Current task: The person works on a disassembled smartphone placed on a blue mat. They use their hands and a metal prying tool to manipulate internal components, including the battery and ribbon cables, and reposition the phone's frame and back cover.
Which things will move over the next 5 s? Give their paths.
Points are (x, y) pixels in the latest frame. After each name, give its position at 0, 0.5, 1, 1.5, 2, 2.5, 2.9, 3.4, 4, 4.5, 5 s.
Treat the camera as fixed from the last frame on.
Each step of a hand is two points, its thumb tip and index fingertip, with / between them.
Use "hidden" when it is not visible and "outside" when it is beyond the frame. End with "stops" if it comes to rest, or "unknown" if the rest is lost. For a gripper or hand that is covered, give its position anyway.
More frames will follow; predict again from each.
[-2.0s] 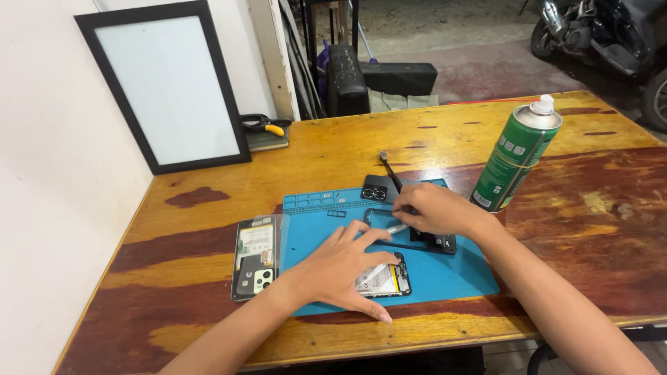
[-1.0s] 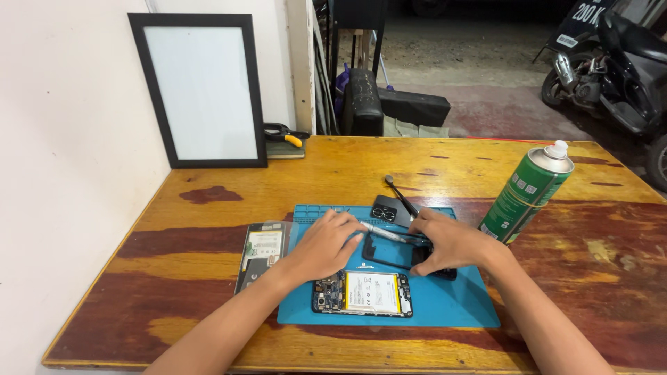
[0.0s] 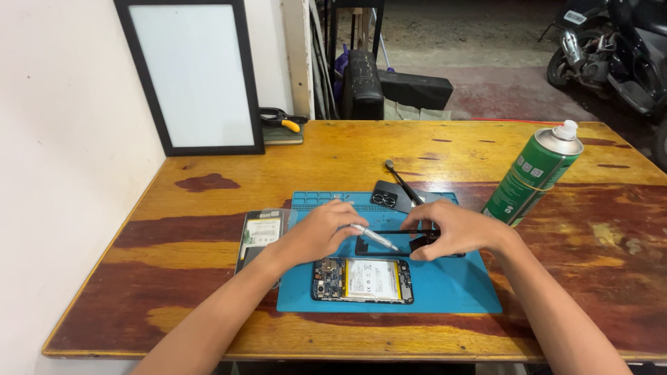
black phone mid-frame: (406, 244) (404, 214) (389, 216) (382, 226) (371, 204) (366, 185) (352, 184) (301, 171) (307, 186) stops
silver precision screwdriver: (373, 235) (347, 194) (348, 213) (347, 212) stops
black cleaning brush: (405, 186) (405, 186) (405, 186) (405, 186) (405, 186) (405, 186) (405, 186) (408, 189) (422, 188) (345, 251) (363, 264)
left hand: (359, 232)/(366, 226) (331, 192)/(332, 192) (335, 211)/(334, 210) (346, 194)/(356, 194) (341, 186)/(342, 188) (335, 186)/(327, 184) (327, 178)/(322, 178) (280, 165)/(276, 163) (306, 191)/(301, 188) (314, 217)/(326, 209) (317, 221)/(326, 212)
right hand: (418, 259)/(410, 232) (431, 247)/(415, 193) (410, 218)/(373, 206) (378, 244)/(372, 206) (414, 198)/(409, 179) (425, 200)/(425, 196) (426, 237)/(421, 231) (413, 214)/(412, 201) (425, 192)/(435, 185) (380, 241)/(382, 235) (379, 239)/(409, 252)

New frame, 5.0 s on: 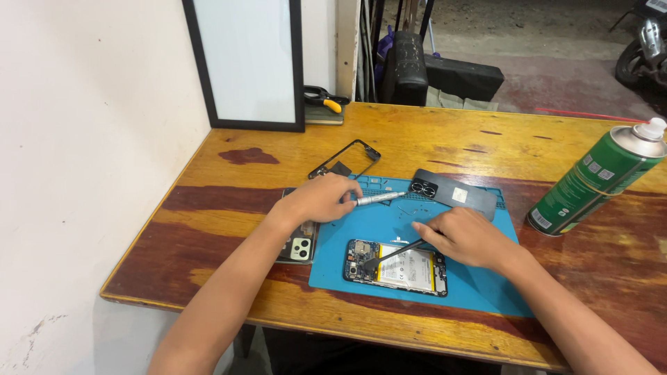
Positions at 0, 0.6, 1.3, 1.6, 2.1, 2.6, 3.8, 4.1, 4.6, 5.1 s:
black cleaning brush: (403, 249) (405, 260) (425, 241) (420, 251) (408, 238) (413, 227) (411, 236) (406, 259) (418, 259) (408, 244)
left hand: (351, 206)/(359, 197) (367, 236)/(361, 227) (370, 247)/(349, 237) (376, 236)/(347, 231) (381, 232)/(347, 229) stops
right hand: (412, 229)/(442, 245) (407, 256)/(439, 254) (413, 240)/(445, 245) (407, 247)/(447, 249) (408, 237)/(443, 243) (412, 229)/(447, 239) (406, 234)/(434, 241) (399, 256)/(432, 259) (397, 263)/(424, 263) (405, 248)/(438, 252)

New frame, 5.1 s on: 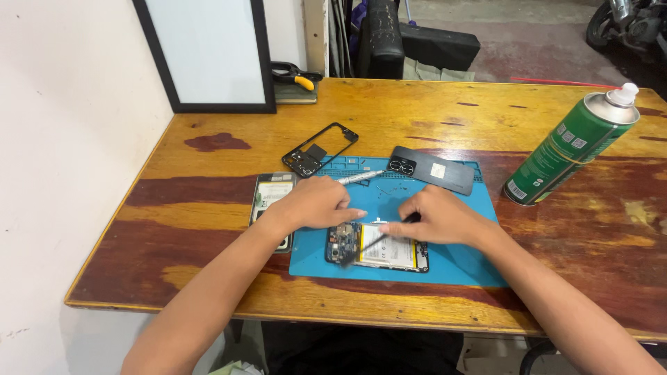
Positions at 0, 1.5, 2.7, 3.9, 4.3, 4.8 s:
black cleaning brush: (379, 239) (370, 235) (392, 230) (407, 238) (410, 236) (406, 249)
left hand: (362, 215)/(327, 218) (363, 217)/(322, 218) (364, 217)/(324, 219) (352, 263)/(325, 225) stops
right hand: (386, 234)/(419, 236) (376, 234)/(413, 235) (400, 226)/(439, 226) (412, 235)/(450, 230) (416, 231)/(453, 226) (413, 242)/(447, 235)

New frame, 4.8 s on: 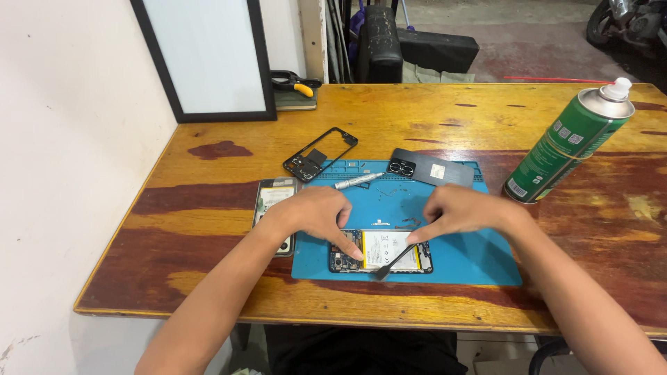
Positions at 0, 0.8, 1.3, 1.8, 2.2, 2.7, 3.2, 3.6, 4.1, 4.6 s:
black cleaning brush: (407, 249) (402, 242) (387, 237) (390, 221) (396, 220) (394, 188) (402, 197) stops
left hand: (354, 263)/(332, 227) (361, 248)/(331, 228) (366, 233)/(330, 227) (358, 211)/(337, 221) (352, 215)/(335, 227) (353, 266)/(334, 228) (344, 255)/(337, 228) (343, 255)/(336, 226) (344, 237)/(336, 235) (333, 227)/(335, 228)
right hand: (414, 242)/(448, 234) (410, 236)/(442, 230) (397, 231)/(434, 229) (400, 217)/(439, 218) (402, 218)/(447, 215) (406, 188)/(433, 200) (417, 205)/(435, 194) (389, 275)/(387, 217) (389, 286)/(381, 226) (389, 285)/(381, 225)

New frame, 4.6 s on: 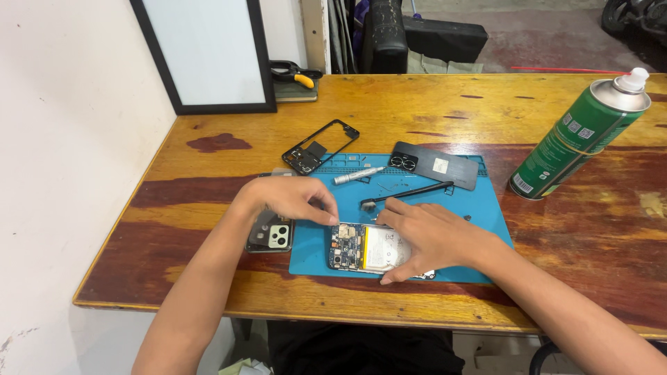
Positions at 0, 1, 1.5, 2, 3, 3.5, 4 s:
left hand: (333, 224)/(335, 225) (352, 229)/(350, 227) (351, 227)/(349, 224) (348, 228)/(348, 224) (350, 228)/(349, 225) (354, 227)/(350, 226) (355, 225)/(351, 225)
right hand: (389, 285)/(382, 222) (389, 284)/(379, 221) (389, 284)/(378, 221) (387, 286)/(359, 217) stops

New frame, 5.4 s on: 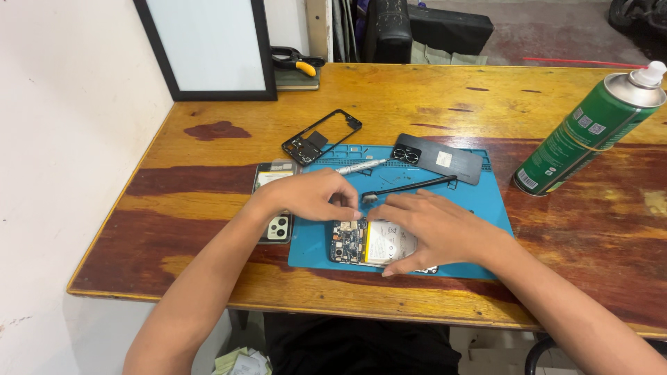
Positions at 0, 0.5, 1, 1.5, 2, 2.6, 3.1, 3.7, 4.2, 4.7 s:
left hand: (358, 220)/(351, 220) (360, 218)/(348, 220) (360, 221)/(350, 222) (359, 221)/(351, 222) (352, 226)/(357, 215) (352, 229)/(355, 217) (353, 230)/(357, 220) (361, 253)/(351, 226) (353, 254)/(353, 221) (354, 253)/(356, 221)
right hand: (388, 277)/(374, 221) (389, 278)/(372, 220) (381, 247)/(381, 216) (388, 221)/(386, 219) (390, 282)/(371, 205) (391, 277)/(366, 215) (392, 277)/(377, 212) stops

